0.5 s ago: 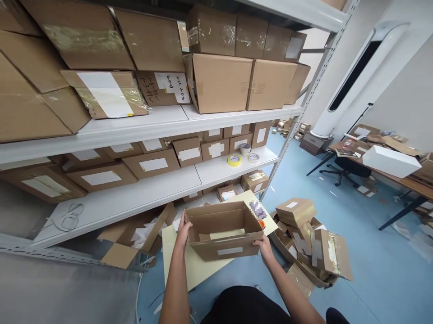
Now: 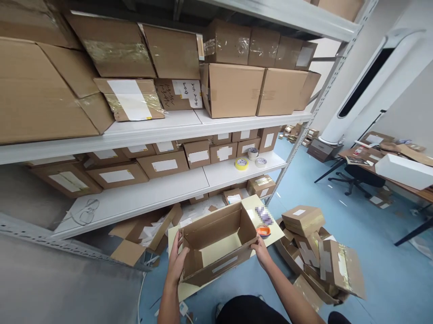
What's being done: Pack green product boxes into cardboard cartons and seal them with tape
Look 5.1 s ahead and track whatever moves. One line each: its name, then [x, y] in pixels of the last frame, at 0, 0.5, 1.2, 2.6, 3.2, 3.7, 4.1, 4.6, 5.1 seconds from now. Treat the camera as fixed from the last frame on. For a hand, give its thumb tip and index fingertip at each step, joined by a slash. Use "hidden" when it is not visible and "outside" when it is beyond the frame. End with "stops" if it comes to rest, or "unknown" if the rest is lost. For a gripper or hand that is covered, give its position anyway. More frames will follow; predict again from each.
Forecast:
orange and blue tape dispenser: [263, 231] [263, 231] [263, 231] [263, 231] [263, 231] [261, 227] [262, 229] [261, 222] [252, 213]
left hand: [186, 244]/[178, 229] [197, 238]/[178, 227] [191, 240]/[184, 230] [193, 241]/[178, 236] [197, 236]/[182, 241] [194, 234]/[179, 240] [196, 243]/[183, 250] [192, 243]/[182, 249] [198, 246]/[189, 250]
right hand: [251, 246]/[245, 232] [245, 243]/[244, 225] [242, 241]/[242, 231] [241, 233]/[243, 217] [246, 229]/[243, 218] [264, 229]/[262, 225] [259, 235]/[261, 234] [264, 225]/[263, 223] [253, 219]/[250, 217]

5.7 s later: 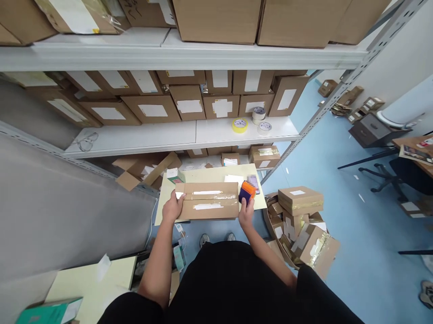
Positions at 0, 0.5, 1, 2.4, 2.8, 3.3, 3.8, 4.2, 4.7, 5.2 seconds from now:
brown cardboard carton: [207, 201] [215, 203] stops
orange and blue tape dispenser: [247, 192] [251, 193] [244, 190] [223, 200] [223, 200] [222, 200] [219, 202] [219, 200] [218, 197] [215, 198]
left hand: [184, 195]/[178, 192] [192, 199]/[185, 196] [195, 195]/[189, 190] [204, 184]/[204, 184] [205, 181]/[204, 183] [204, 178]/[203, 179] [207, 179]/[204, 171] [200, 175]/[197, 170] [188, 174]/[184, 170] [182, 187]/[178, 185]
right hand: [245, 199]/[247, 194] [247, 198]/[250, 193] [243, 198]/[244, 191] [225, 206]/[225, 197] [225, 206]/[225, 196] [224, 206]/[223, 195] [222, 209]/[222, 199] [222, 205]/[222, 196] [221, 201]/[220, 194] [217, 201]/[218, 194]

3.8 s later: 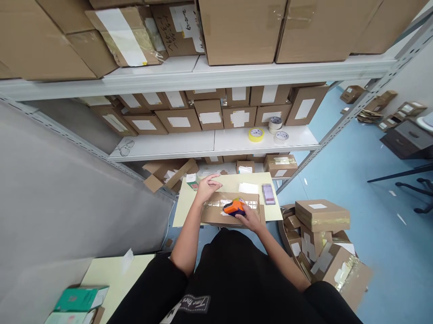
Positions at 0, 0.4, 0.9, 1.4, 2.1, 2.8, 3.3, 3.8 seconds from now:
orange and blue tape dispenser: [234, 208] [234, 206] [233, 203] [231, 204] [232, 198] [228, 207] [224, 207] [223, 206]
left hand: [223, 184]/[221, 176] [217, 181]/[214, 176] [207, 179]/[203, 175] [200, 191]/[196, 189] [203, 193]/[200, 191] [197, 200]/[193, 199] [199, 204]/[195, 204] unknown
right hand: [237, 215]/[236, 206] [236, 212]/[237, 202] [236, 207]/[235, 200] [232, 207]/[233, 200] [233, 200]/[234, 201] [229, 210]/[233, 206] [222, 209]/[229, 207] [223, 208]/[230, 206]

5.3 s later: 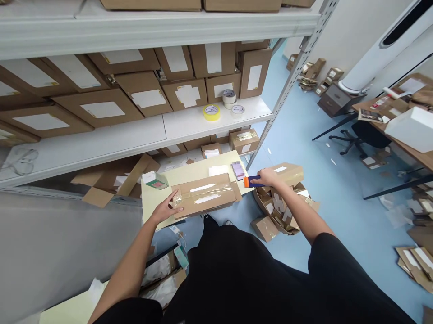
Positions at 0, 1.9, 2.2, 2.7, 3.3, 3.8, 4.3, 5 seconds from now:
brown cardboard carton: [205, 195] hidden [184, 200] [185, 199] [185, 204] [182, 196] [188, 193] [193, 197]
orange and blue tape dispenser: [252, 182] [226, 180] [231, 182] [233, 185] stops
right hand: [251, 182]/[260, 180] [228, 186]/[229, 185] [234, 187]/[235, 187] [223, 185]/[223, 182] [210, 188]/[210, 182] [224, 174]/[222, 168] [230, 175]/[225, 168] [218, 199]/[218, 190]

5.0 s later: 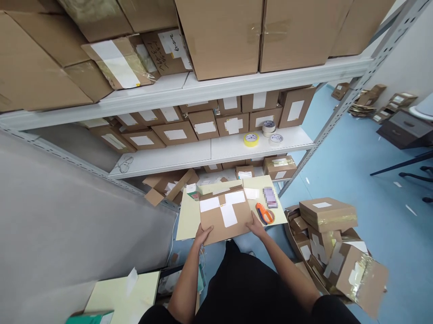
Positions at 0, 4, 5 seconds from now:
brown cardboard carton: [225, 213] outside outside
left hand: [213, 225]/[209, 221] outside outside

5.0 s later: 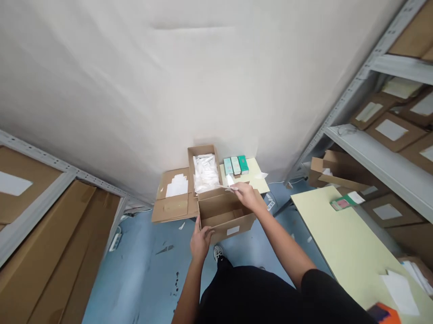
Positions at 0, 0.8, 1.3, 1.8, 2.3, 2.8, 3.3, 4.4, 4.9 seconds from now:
brown cardboard carton: [226, 217] [351, 228] [388, 236] [377, 235] [370, 232] [370, 232] [370, 232] [371, 229] [351, 240]
green product box: [346, 202] [346, 202] [346, 202] [346, 202] [349, 189] [337, 175] [362, 188] [354, 222] [332, 238]
bunch of small white packets: [227, 187] [383, 234] [401, 212] [385, 192] [385, 192] [385, 192] [385, 192] hidden hidden
left hand: [211, 231]/[212, 231] [313, 222]/[312, 223] [340, 216]/[342, 216] [351, 193]/[354, 192] [350, 191]/[351, 185] [336, 163]/[336, 160] [351, 170]/[352, 170] [334, 214]/[333, 216] [311, 235]/[311, 240]
right hand: [234, 190]/[228, 189] [369, 241]/[373, 230] [405, 219]/[412, 218] [386, 179]/[382, 180] [375, 175]/[371, 176] [361, 174]/[358, 176] [392, 193]/[393, 192] [397, 249]/[417, 249] [365, 240]/[373, 227]

